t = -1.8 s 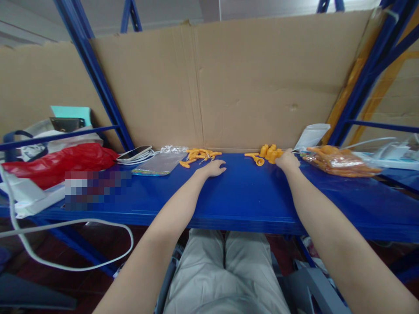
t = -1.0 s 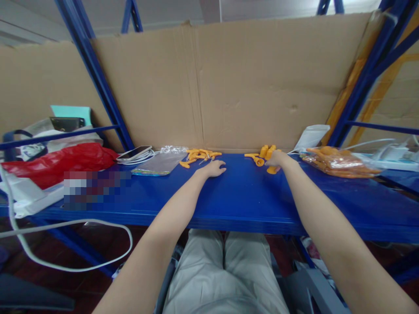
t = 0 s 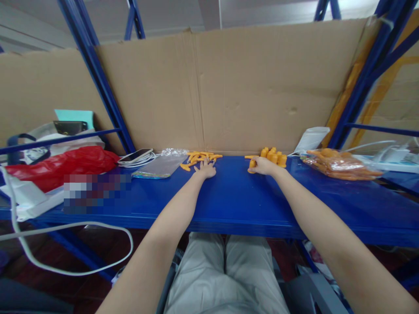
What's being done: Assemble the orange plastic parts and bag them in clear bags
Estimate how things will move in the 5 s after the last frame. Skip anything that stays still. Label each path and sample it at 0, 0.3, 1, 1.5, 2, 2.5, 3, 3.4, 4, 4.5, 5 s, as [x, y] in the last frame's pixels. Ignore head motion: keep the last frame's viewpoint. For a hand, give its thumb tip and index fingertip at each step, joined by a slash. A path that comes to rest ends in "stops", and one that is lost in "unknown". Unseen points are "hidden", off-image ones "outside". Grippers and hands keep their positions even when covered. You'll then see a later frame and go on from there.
orange plastic corkscrew sleeve: [252, 166] [251, 166] [250, 166] [249, 166] [241, 166] [235, 169] [234, 170] [241, 167] stops
orange T-handle corkscrew: [215, 157] [215, 157] [227, 161] [228, 162] [231, 162] [231, 162] [231, 162] [231, 162] [233, 165] [230, 167] [229, 170]
left hand: [215, 168]/[214, 163] [221, 168]/[217, 161] [225, 170]/[232, 167] [229, 172]/[235, 172] [213, 167]/[215, 166] [215, 167]/[216, 161] [226, 171]/[231, 169] [226, 171]/[229, 166] [227, 171]/[234, 168] [224, 168]/[229, 163] [223, 174]/[224, 172]
right hand: [250, 170]/[251, 168] [248, 170]/[249, 169] [247, 170]/[248, 167] [247, 171]/[247, 166] [238, 168]/[240, 168] [230, 175]/[224, 163] [231, 173]/[227, 165] [237, 173]/[235, 167] [236, 172]/[233, 167] [238, 172]/[233, 170] [240, 171]/[233, 163]

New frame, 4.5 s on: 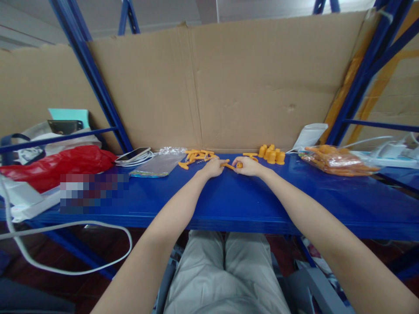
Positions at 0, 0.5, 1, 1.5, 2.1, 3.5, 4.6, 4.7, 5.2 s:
orange T-handle corkscrew: [227, 165] [226, 168] [221, 166] [222, 167] [222, 168] [220, 167] [220, 162] stops
left hand: [222, 166]/[227, 161] [221, 171]/[223, 170] [220, 168]/[220, 166] [217, 171]/[219, 171] [217, 171]/[220, 171] [218, 171]/[220, 169] [221, 167]/[220, 160] stops
right hand: [236, 170]/[232, 168] [238, 168]/[231, 161] [239, 170]/[237, 163] [244, 169]/[244, 166] [244, 168]/[239, 164] [237, 159]/[238, 157] [240, 163]/[240, 160] [239, 161]/[240, 162] [240, 157]/[243, 163]

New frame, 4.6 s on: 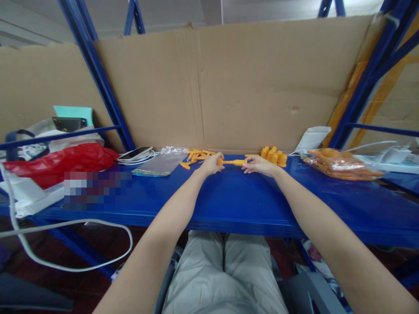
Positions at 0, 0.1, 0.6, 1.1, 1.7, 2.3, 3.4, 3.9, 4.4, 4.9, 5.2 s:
orange T-handle corkscrew: [223, 162] [222, 161] [222, 162] [223, 161] [223, 162] [223, 162] [223, 162] [224, 163] [228, 163] [230, 162] [234, 159]
left hand: [222, 168]/[222, 160] [222, 168]/[222, 160] [223, 168]/[223, 160] [223, 168]/[223, 160] [224, 169]/[223, 161] [224, 169]/[223, 161] [224, 169]/[224, 161] [223, 168]/[224, 161] [226, 166]/[229, 161] [230, 167]/[231, 161] [232, 164]/[235, 158]

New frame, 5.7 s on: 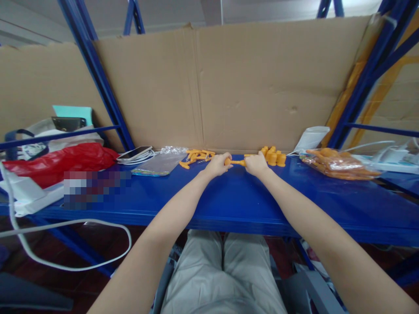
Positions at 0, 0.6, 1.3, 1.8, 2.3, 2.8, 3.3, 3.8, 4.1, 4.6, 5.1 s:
orange plastic corkscrew sleeve: [242, 163] [243, 164] [235, 166] [231, 167] [242, 164] [251, 162] [250, 163] stops
orange T-handle corkscrew: [230, 161] [232, 160] [221, 161] [222, 160] [245, 156] [245, 156] [243, 157] [239, 157] stops
left hand: [230, 166]/[231, 161] [231, 164]/[232, 158] [218, 162]/[223, 158] [217, 160]/[225, 151] [224, 166]/[231, 155] [220, 167]/[221, 159] [218, 166]/[215, 164] [206, 161]/[207, 156] [207, 165]/[211, 160] [207, 165]/[211, 158] [207, 158]/[209, 158]
right hand: [247, 162]/[247, 162] [246, 167]/[245, 164] [240, 171]/[236, 163] [234, 171]/[235, 169] [244, 164]/[245, 164] [254, 160]/[256, 156] [251, 161]/[250, 163] [249, 162]/[245, 159] stops

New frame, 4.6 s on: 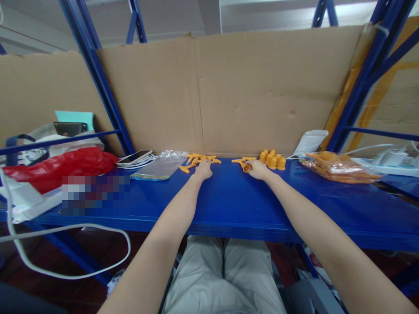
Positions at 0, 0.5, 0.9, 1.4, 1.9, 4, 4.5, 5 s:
orange T-handle corkscrew: [215, 161] [216, 163] [216, 163] [217, 164] [217, 164] [219, 169] [217, 167] [218, 173]
left hand: [207, 169]/[212, 162] [207, 162]/[209, 162] [208, 162]/[210, 163] [210, 162]/[213, 161] [207, 148]/[211, 146] [220, 169]/[218, 169] [220, 167]/[212, 166] [223, 172]/[215, 174]

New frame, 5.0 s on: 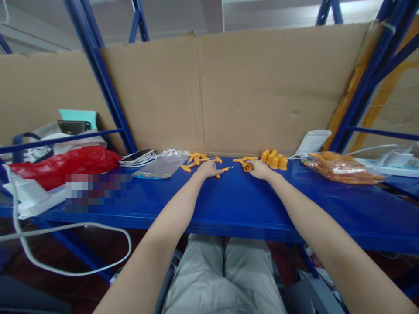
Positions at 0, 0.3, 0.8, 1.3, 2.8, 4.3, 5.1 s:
orange T-handle corkscrew: [219, 172] [219, 172] [221, 166] stops
orange plastic corkscrew sleeve: hidden hidden [271, 159] [268, 163] [240, 164] stops
left hand: [224, 171]/[216, 173] [221, 173]/[216, 171] [222, 168]/[218, 164] [221, 169]/[219, 160] [223, 169]/[223, 161] stops
right hand: [248, 168]/[242, 163] [265, 154]/[263, 146] [269, 163]/[271, 155] [266, 167]/[266, 162] [244, 165]/[236, 162] [242, 165]/[239, 160] [240, 164]/[241, 160]

